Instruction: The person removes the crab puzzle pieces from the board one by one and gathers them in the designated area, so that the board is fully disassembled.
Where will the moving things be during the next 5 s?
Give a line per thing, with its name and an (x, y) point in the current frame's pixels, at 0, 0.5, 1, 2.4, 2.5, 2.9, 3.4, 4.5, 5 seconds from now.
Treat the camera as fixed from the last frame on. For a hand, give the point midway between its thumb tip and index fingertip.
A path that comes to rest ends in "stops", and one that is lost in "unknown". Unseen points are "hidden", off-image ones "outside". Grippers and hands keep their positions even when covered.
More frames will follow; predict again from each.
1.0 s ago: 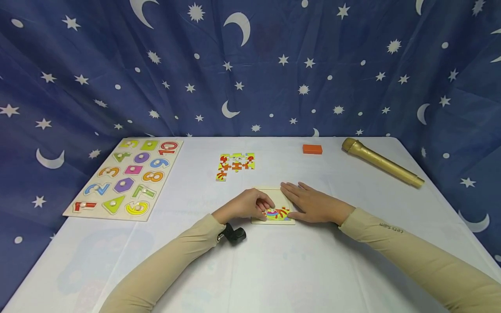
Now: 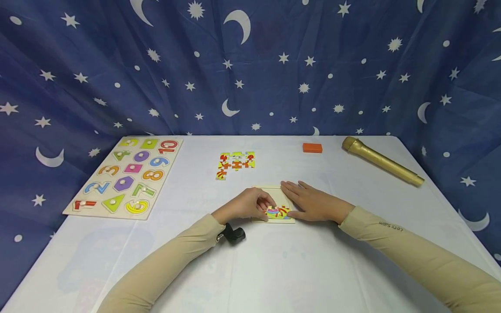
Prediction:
purple-striped crab puzzle piece: (272, 212) (272, 213) (268, 204) (237, 174) stops
left hand: (271, 214) (270, 213) (266, 205) (232, 176) (232, 176) (231, 175) (236, 175) (278, 214) (279, 214)

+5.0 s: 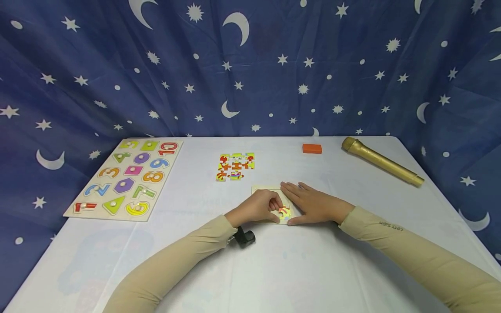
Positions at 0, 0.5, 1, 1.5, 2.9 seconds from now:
red and yellow crab puzzle corner piece: (284, 213) (285, 213) (267, 194) (248, 175) (249, 174)
left hand: (279, 215) (279, 215) (264, 195) (245, 177) (246, 176)

